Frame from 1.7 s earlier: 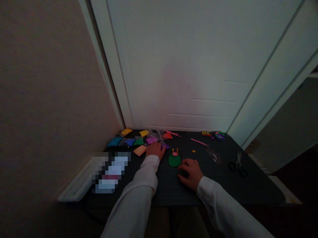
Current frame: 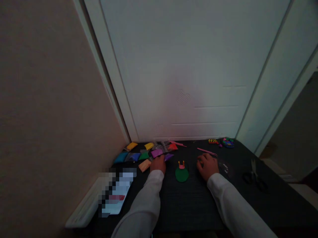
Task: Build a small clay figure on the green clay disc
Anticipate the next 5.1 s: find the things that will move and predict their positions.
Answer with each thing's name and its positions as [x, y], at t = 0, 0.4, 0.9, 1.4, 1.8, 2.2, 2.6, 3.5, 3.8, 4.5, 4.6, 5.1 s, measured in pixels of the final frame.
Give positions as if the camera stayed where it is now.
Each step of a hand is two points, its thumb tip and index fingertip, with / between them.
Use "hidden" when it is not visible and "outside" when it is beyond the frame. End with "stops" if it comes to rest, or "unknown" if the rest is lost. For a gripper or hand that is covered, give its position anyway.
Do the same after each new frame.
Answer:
zip bag of dark purple clay: [167, 157] [160, 157] [159, 164] [173, 182] [179, 186] [170, 180] [175, 183] [176, 187] [175, 187] [175, 187] [174, 187] [172, 186]
left hand: [164, 161]/[164, 158] [164, 160]/[161, 158] [165, 165]/[160, 162] [180, 185]/[176, 181] [176, 185]/[174, 185] [168, 182]/[166, 181] [172, 184]/[170, 179] [172, 186]/[168, 181] [171, 186]/[168, 181] [173, 189]/[166, 186] [172, 189]/[164, 186] [169, 190]/[165, 189]
right hand: [200, 161]/[198, 159] [202, 160]/[200, 158] [203, 160]/[201, 158] [186, 184]/[183, 182] [190, 186]/[189, 191] [208, 190]/[210, 182] [194, 189]/[189, 182] [187, 191]/[186, 196] [186, 195]/[187, 199] [184, 196]/[184, 197] [184, 195]/[182, 196] [180, 195]/[180, 197]

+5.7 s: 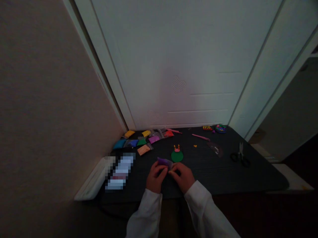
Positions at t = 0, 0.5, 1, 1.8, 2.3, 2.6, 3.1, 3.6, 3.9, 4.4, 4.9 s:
right hand: [172, 171]/[173, 172] [169, 170]/[166, 170] [170, 169]/[167, 168] [170, 170]/[168, 169] [170, 170]/[168, 168] [169, 171]/[167, 170] [170, 170]/[167, 169] [170, 170]/[168, 170] stops

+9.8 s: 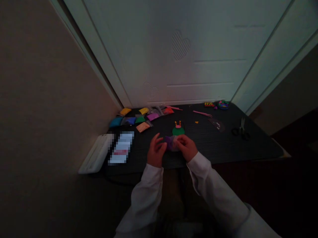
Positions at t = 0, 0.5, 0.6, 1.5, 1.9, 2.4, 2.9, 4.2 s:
left hand: [165, 144]/[158, 134] [161, 142]/[160, 138] [160, 141]/[159, 138] [166, 148]/[164, 140] [170, 151]/[167, 142] [171, 151]/[167, 144] [169, 151]/[165, 141] [165, 146]/[161, 139]
right hand: [175, 142]/[175, 142] [179, 140]/[177, 138] [176, 143]/[174, 142] [174, 148]/[170, 139] [175, 147]/[173, 147] [175, 148]/[173, 146] [176, 145]/[174, 145] [171, 150]/[168, 143]

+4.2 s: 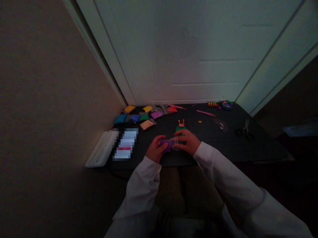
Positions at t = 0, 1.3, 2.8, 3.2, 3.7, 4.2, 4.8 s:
zip bag of dark purple clay: [169, 144] [169, 147] [169, 145] [169, 143] [167, 142] [157, 140] [164, 146]
left hand: [168, 144]/[165, 137] [171, 147]/[168, 138] [170, 147]/[168, 139] [168, 144]/[166, 137] [163, 141]/[163, 137] [155, 140]/[160, 142] [164, 142]/[167, 144]
right hand: [174, 148]/[171, 141] [177, 150]/[174, 147] [175, 150]/[173, 147] [201, 134]/[196, 135] [196, 142]/[201, 147] [196, 142]/[203, 143] [172, 150]/[172, 146]

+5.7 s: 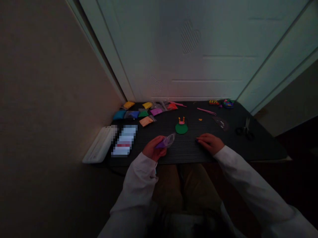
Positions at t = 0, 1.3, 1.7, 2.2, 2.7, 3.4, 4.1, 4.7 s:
zip bag of dark purple clay: [166, 141] [168, 138] [169, 137] [169, 137] [170, 137] [172, 142] stops
small piece of purple clay: [197, 139] [196, 135] [197, 135] [200, 134] stops
left hand: [163, 138]/[166, 140] [168, 143]/[164, 136] stops
right hand: [200, 141]/[196, 139] [195, 135]/[196, 136] [197, 135]/[196, 131] [177, 143]/[179, 135] [181, 141]/[180, 143] [181, 138]/[177, 138] [180, 138]/[179, 136] [181, 136]/[180, 136]

